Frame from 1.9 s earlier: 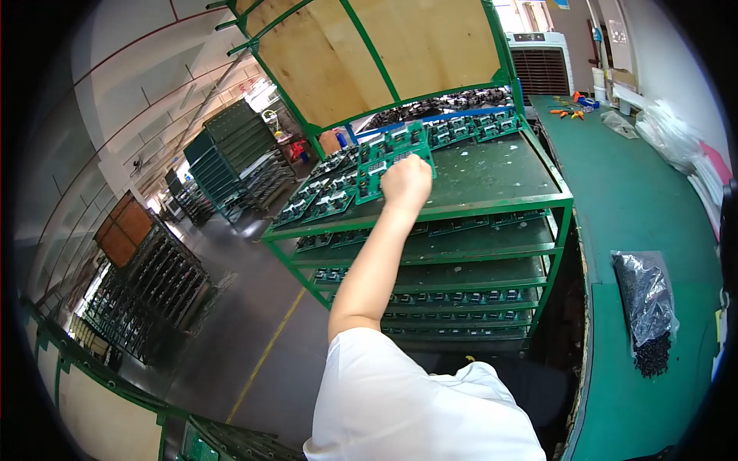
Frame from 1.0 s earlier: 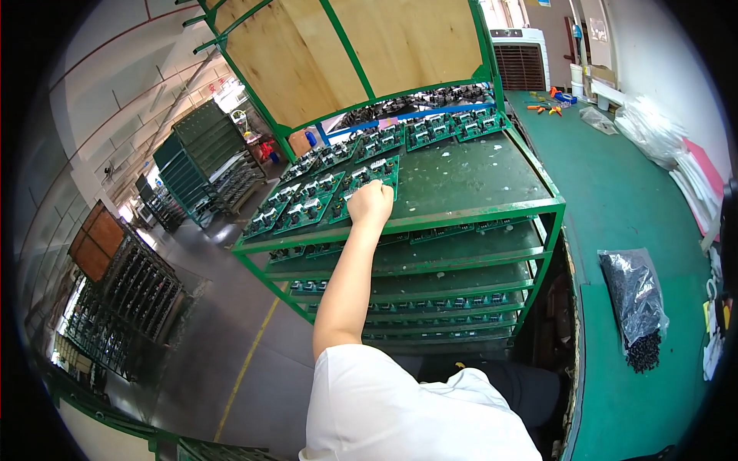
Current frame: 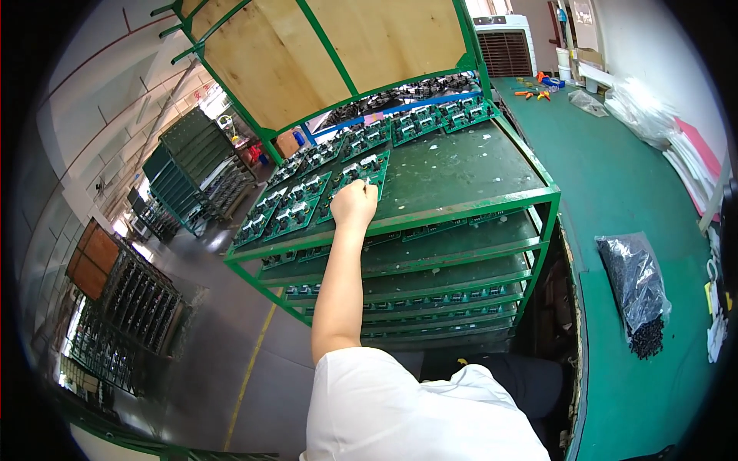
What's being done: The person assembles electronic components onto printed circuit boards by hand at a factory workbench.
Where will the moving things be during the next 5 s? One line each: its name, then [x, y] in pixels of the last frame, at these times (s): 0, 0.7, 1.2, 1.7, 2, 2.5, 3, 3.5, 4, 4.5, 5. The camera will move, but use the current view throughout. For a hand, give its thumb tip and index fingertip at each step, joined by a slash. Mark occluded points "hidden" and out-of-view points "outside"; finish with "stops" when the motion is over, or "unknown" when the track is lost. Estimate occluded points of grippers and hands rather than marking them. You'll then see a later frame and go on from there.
green circuit board: hidden hidden hidden hidden outside [618, 418] stops
left hand: [369, 184]/[362, 195] [497, 227]/[491, 224] [598, 391]/[598, 389] [599, 399]/[598, 396] [603, 393]/[603, 391] [624, 345]/[629, 344] [621, 349]/[624, 347] [636, 363]/[639, 362] [625, 383]/[625, 380] [630, 376]/[631, 374] [624, 354]/[627, 350]

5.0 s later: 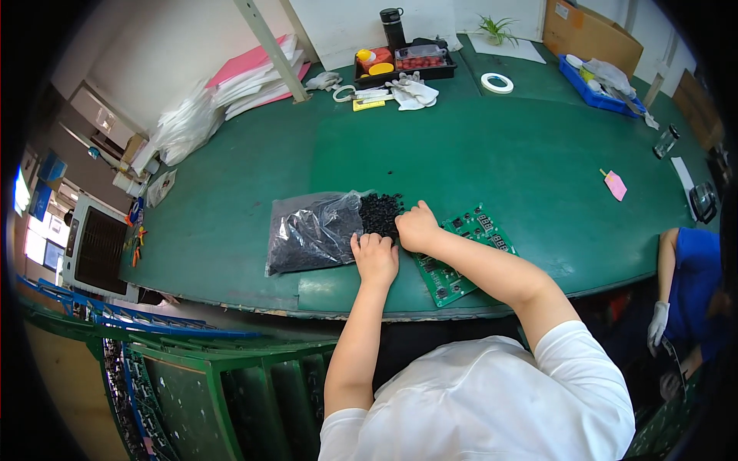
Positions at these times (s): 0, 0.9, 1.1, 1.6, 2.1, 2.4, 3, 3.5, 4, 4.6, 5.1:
left hand: [393, 247]/[390, 244] [428, 235]/[427, 235] [432, 238]/[430, 237] [380, 227]/[380, 225] [390, 246]/[388, 244] [388, 247]/[387, 245] [436, 257]/[434, 256] [438, 265]/[436, 262] [431, 272]/[436, 259] [397, 243]/[391, 243] [395, 243]/[392, 242]
right hand: [403, 233]/[406, 231] [452, 223]/[451, 221] [453, 235]/[452, 231] [452, 238]/[451, 237] [453, 236]/[453, 237] [424, 211]/[424, 213] [435, 225]/[435, 224] [443, 257]/[445, 254] [442, 254]/[442, 254] [413, 203]/[415, 202] [455, 240]/[455, 240]

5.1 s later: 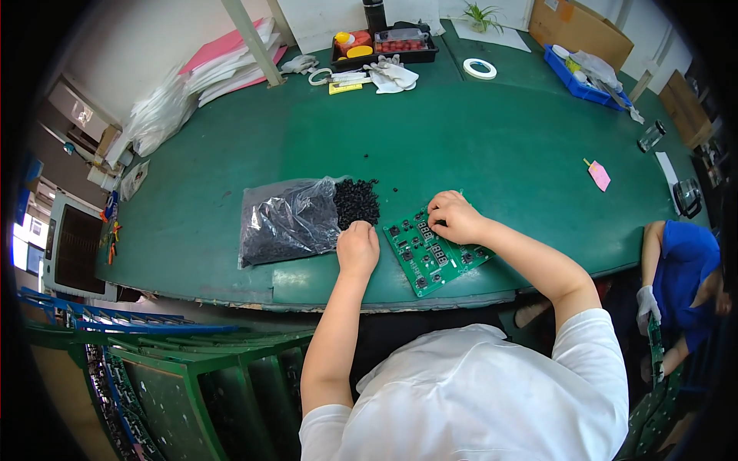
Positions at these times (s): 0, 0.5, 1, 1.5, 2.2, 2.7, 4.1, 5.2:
left hand: [371, 231]/[369, 230] [424, 233]/[423, 227] [435, 238]/[434, 236] [439, 252]/[439, 240] [368, 232]/[364, 232] [421, 266]/[420, 261] [367, 234]/[366, 226] [439, 288]/[439, 286]
right hand: [435, 227]/[435, 227] [436, 227]/[435, 223] [439, 199]/[441, 196] [398, 170]/[396, 169] [444, 255]/[441, 255] [444, 265]/[443, 261] [436, 266]/[438, 264] [393, 219]/[393, 219]

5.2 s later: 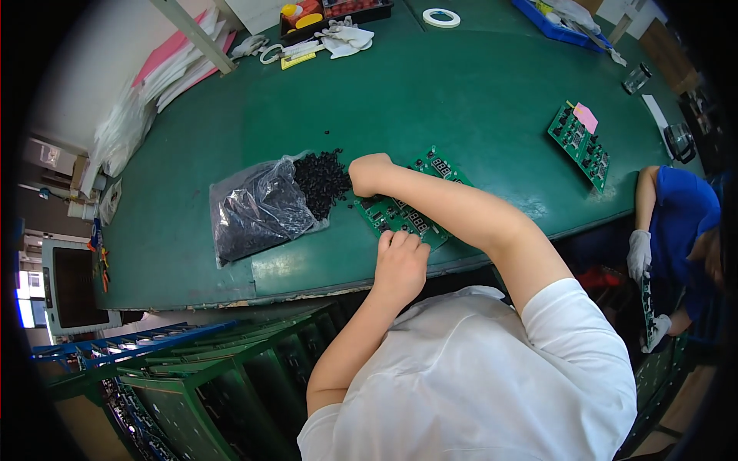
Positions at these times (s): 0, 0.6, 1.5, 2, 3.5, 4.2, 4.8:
left hand: [422, 256]/[423, 254] [427, 256]/[425, 252] [361, 212]/[360, 199] [396, 223]/[410, 203] [346, 201]/[341, 202] [401, 182]/[402, 177] [417, 170]/[413, 170]
right hand: [365, 187]/[366, 187] [364, 185]/[367, 184] [456, 145]/[459, 141] [451, 151]/[452, 146] [419, 141]/[414, 138] [394, 136]/[394, 137] [424, 166]/[427, 166]

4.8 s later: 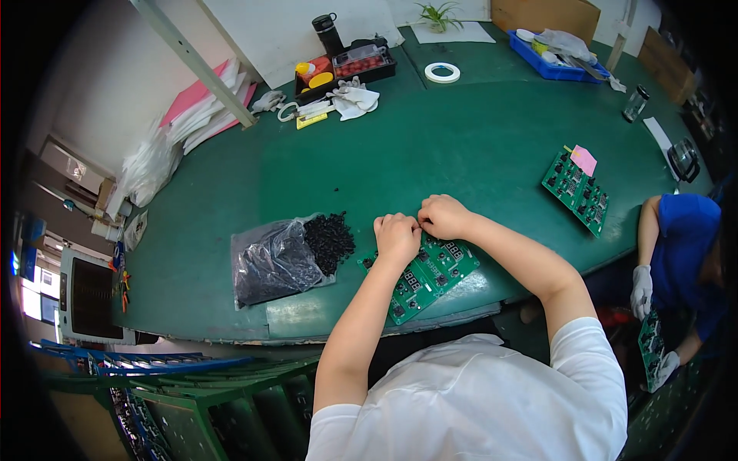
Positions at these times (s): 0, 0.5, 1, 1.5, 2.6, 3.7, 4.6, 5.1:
left hand: [418, 230]/[414, 229] [417, 227]/[417, 229] [344, 261]/[340, 259] [347, 257]/[345, 257] [427, 242]/[422, 246] [343, 266]/[341, 262] [412, 236]/[412, 233] [437, 223]/[433, 224]
right hand: [424, 226]/[426, 226] [426, 224]/[429, 225] [371, 248]/[371, 246] [363, 241]/[363, 240] [436, 243]/[436, 240] [384, 224]/[380, 222] [452, 235]/[450, 233] [451, 238]/[449, 235]

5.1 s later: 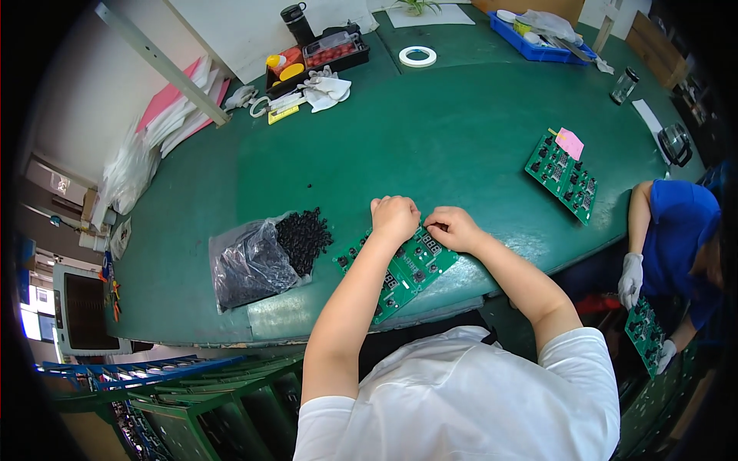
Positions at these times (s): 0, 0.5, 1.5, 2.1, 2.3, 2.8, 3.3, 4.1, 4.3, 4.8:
left hand: [415, 214]/[411, 216] [421, 229]/[418, 223] [331, 251]/[327, 252] [378, 255]/[376, 252] [418, 257]/[415, 256] [427, 252]/[422, 253] [440, 282]/[427, 259] [320, 255]/[318, 253] stops
right hand: [430, 230]/[428, 227] [422, 189]/[419, 192] [375, 183]/[377, 187] [422, 216]/[421, 215] [421, 216]/[420, 216] [417, 211]/[413, 210] [336, 230]/[336, 229] [436, 246]/[433, 244] [434, 249]/[434, 248] [430, 252]/[434, 249]

